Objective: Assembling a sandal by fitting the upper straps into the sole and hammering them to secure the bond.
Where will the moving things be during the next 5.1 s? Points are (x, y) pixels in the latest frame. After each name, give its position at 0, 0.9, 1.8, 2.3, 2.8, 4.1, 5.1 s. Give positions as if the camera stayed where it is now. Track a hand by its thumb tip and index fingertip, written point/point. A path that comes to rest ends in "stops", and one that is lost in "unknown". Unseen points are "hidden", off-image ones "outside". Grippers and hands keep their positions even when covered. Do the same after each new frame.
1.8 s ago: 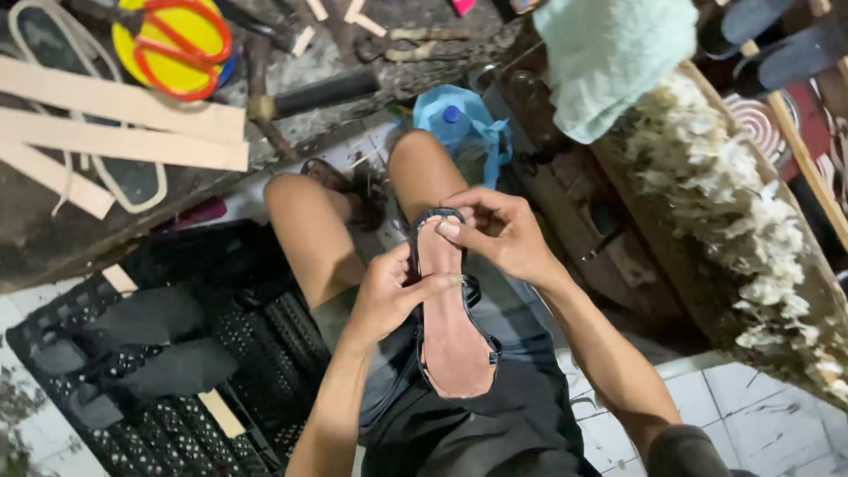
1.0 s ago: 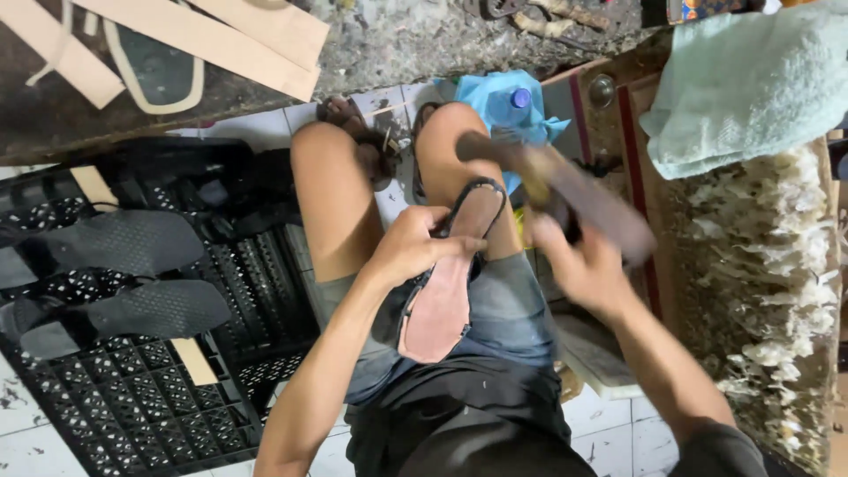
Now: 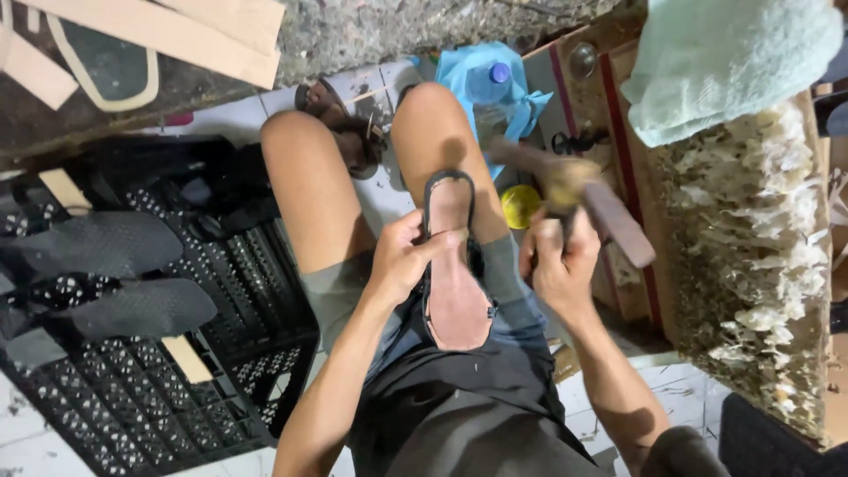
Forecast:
black strappy sandal upper with pink insole board: (453, 265) (386, 245) (401, 242) (405, 245) (409, 244) (406, 257) (408, 256)
cobbler's hammer with black handle: (566, 199) (593, 254) (588, 231) (575, 243) (567, 268) (521, 276) (551, 249)
left hand: (452, 238)/(444, 233) (363, 248)/(337, 226) (363, 261)/(345, 252) (366, 264)/(351, 255) (376, 269)/(361, 260) (388, 275)/(356, 262) (393, 276)/(373, 270)
right hand: (542, 214)/(527, 253) (569, 282)/(540, 296) (596, 241)/(549, 254) (585, 255)/(545, 268) (558, 280)/(520, 322) (501, 297)/(490, 325) (527, 276)/(521, 311)

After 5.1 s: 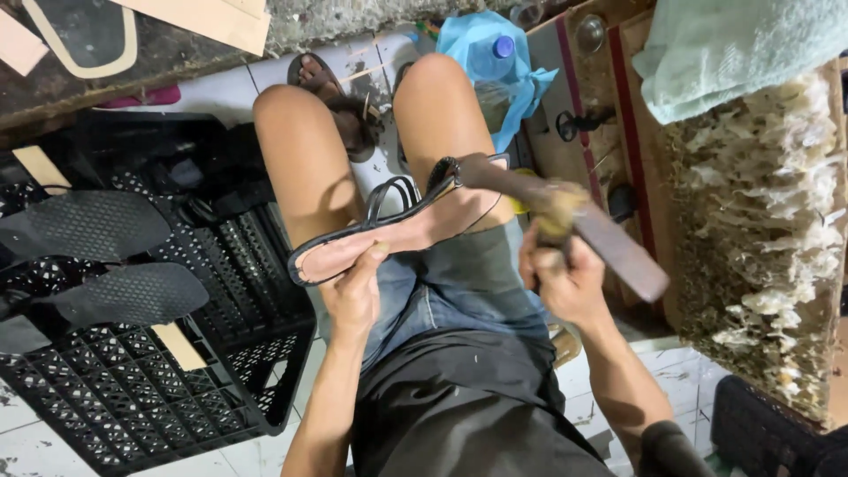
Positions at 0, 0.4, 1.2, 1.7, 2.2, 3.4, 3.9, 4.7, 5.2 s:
black strappy sandal upper with pink insole board: (404, 229) (398, 225) (397, 184) (387, 199) (397, 196) (397, 197) (404, 180) (387, 167) (387, 167)
cobbler's hammer with black handle: (556, 220) (521, 156) (338, 1) stops
small beige strip: hidden hidden hidden (400, 129) (386, 200) (382, 197) (375, 191) (369, 193) (365, 194)
small beige strip: hidden hidden hidden hidden hidden hidden hidden (381, 186) (408, 226)
left hand: (389, 250)/(367, 244) (381, 239)/(350, 221) (338, 210)/(326, 191) (340, 211)/(321, 188) (370, 231)/(344, 189) (363, 196)/(349, 187) (357, 190)/(351, 189) (380, 199)/(356, 162) (407, 231)/(405, 213)
right hand: (532, 247)/(524, 284) (494, 166)/(490, 141) unknown

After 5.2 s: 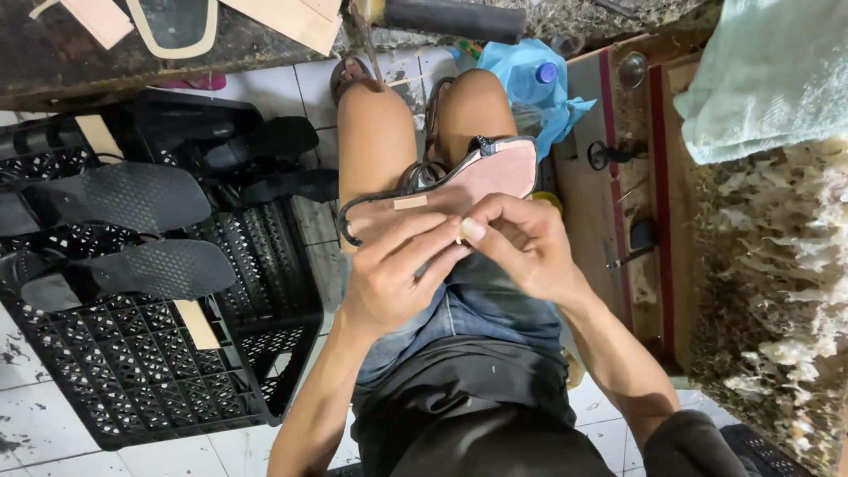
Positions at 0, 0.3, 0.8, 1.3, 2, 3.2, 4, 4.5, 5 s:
black strappy sandal upper with pink insole board: (445, 196) (445, 196) (445, 196) (448, 195) (449, 202) (492, 198) outside outside outside
small beige strip: (411, 203) (411, 203) (411, 203) (414, 201) (426, 209) (462, 198) (786, 290) outside outside
small beige strip: (462, 235) (475, 196) (518, 177) (473, 213) (425, 233) (462, 223) (793, 306) outside outside
small beige strip: hidden (452, 194) hidden hidden hidden hidden outside stops
left hand: (464, 239)/(465, 222) (453, 191)/(454, 184) outside (399, 218)/(356, 189) (403, 221)/(387, 200) (447, 219)/(406, 182) (801, 273)/(821, 244) outside outside
right hand: (463, 228)/(462, 237) (501, 187)/(489, 195) (551, 169)/(545, 184) (472, 240)/(481, 222) (440, 231)/(441, 230) (481, 220)/(475, 200) (804, 289)/(822, 269) unknown

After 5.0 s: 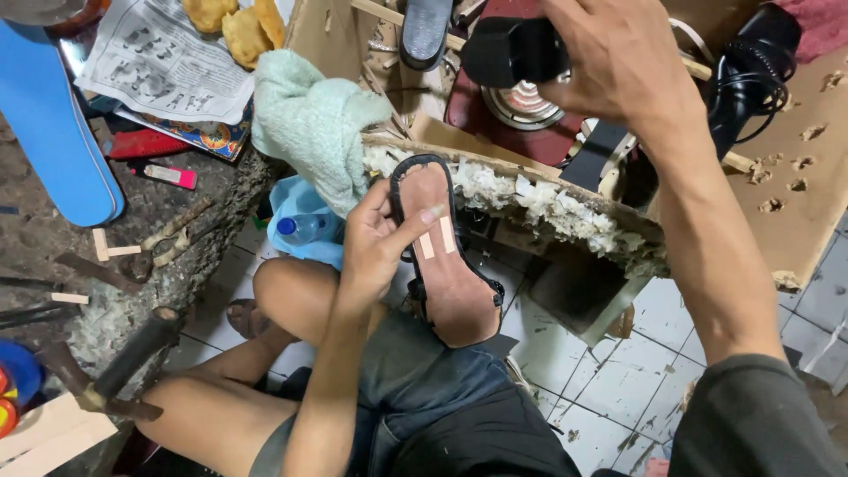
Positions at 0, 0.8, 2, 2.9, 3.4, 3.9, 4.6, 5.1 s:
black strappy sandal upper with pink insole board: (440, 252) (311, 476) outside outside outside outside outside outside
small beige strip: (427, 245) (286, 474) hidden hidden hidden hidden hidden hidden
small beige strip: (448, 236) (298, 456) hidden hidden hidden hidden hidden hidden
black rubber outsole with block heel: (523, 50) (402, 387) outside outside outside outside outside outside
left hand: (434, 211)/(395, 217) (276, 444)/(256, 438) outside outside outside outside outside outside
right hand: (555, 85)/outside (380, 373)/(390, 363) outside/(303, 445) outside/(297, 450) outside/(295, 449) outside/(285, 456) outside/(314, 440) outside

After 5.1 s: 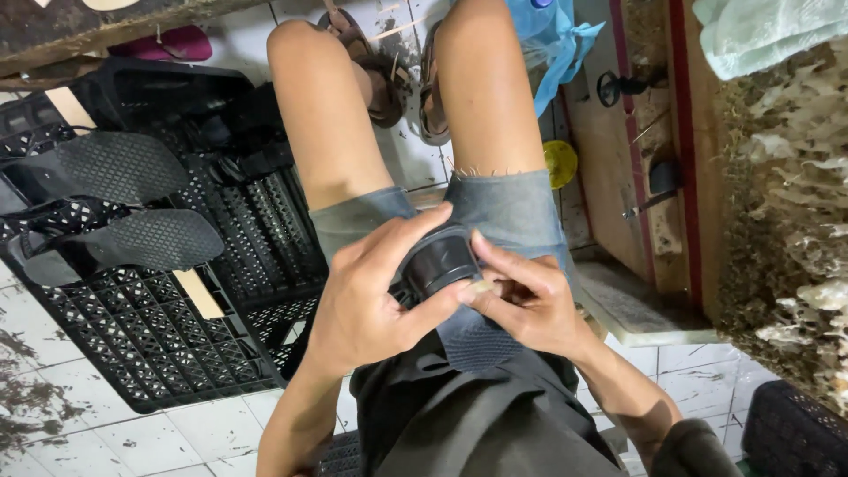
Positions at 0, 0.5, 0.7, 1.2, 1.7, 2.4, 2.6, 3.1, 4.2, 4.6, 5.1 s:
black strappy sandal upper with pink insole board: (431, 253) (441, 236) (470, 213) (477, 225) (474, 221) (479, 219) (480, 223) (485, 213) (481, 225) (459, 246) (431, 259)
black rubber outsole with block heel: (461, 298) (441, 274) (482, 250) (490, 269) (492, 260) (493, 259) (492, 262) (494, 255) (485, 273) (459, 300) (432, 307)
left hand: (467, 288)/(447, 212) (375, 265)/(359, 217) (397, 285)/(368, 240) (463, 291)/(462, 257) (466, 293)/(460, 262) (473, 286)/(463, 266) (474, 287)/(460, 278) (491, 276)/(471, 256) (475, 271)/(466, 272) (419, 297)/(401, 276) (379, 302)/(375, 303)
right hand: (463, 294)/(475, 234) (495, 324)/(464, 236) (564, 247)/(549, 173) (526, 293)/(519, 248) (488, 265)/(500, 251) (489, 262)/(499, 249) (502, 257)/(517, 244) (499, 244)/(513, 241) (527, 244)/(533, 225) (490, 289)/(511, 267) (480, 288)/(495, 273)

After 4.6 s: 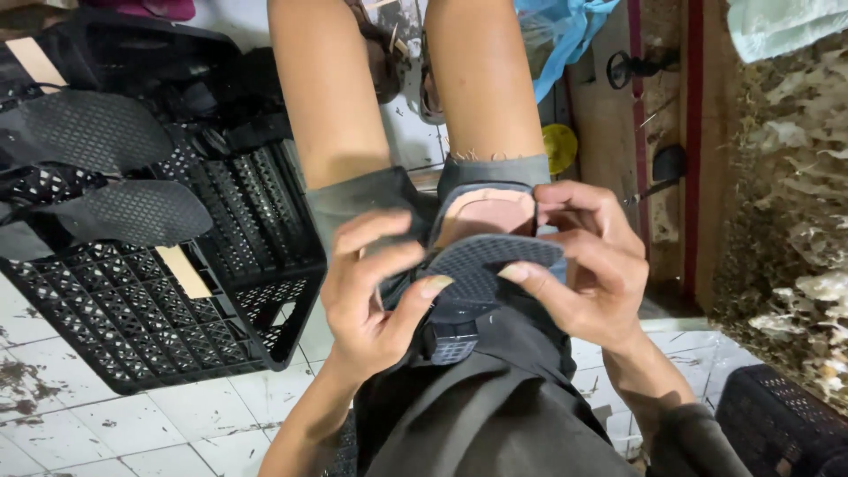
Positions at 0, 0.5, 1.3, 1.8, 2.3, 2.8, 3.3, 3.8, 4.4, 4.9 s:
black strappy sandal upper with pink insole board: (480, 223) (450, 235) (444, 222) (445, 217) (448, 207) (411, 294) (406, 298) (413, 256) (420, 207) (418, 234)
black rubber outsole with block heel: (477, 281) (450, 287) (442, 278) (440, 284) (445, 274) (454, 269) (450, 273) (423, 275) (401, 242) (405, 264)
left hand: (436, 277)/(416, 253) (393, 280)/(387, 282) (393, 268)/(385, 281) (401, 262)/(389, 281) (405, 254)/(393, 266) (422, 241)/(409, 250) (409, 260)/(409, 238) (376, 255)/(379, 255) (383, 268)/(354, 186) (403, 274)/(403, 236)
right hand: (509, 270)/(531, 247) (505, 268)/(521, 252) (481, 255)/(508, 235) (489, 245)/(515, 233) (483, 243)/(510, 222) (482, 225)/(509, 200) (487, 216)/(500, 202) (462, 198)/(462, 165) (436, 247)/(443, 216) (436, 262)/(436, 270)

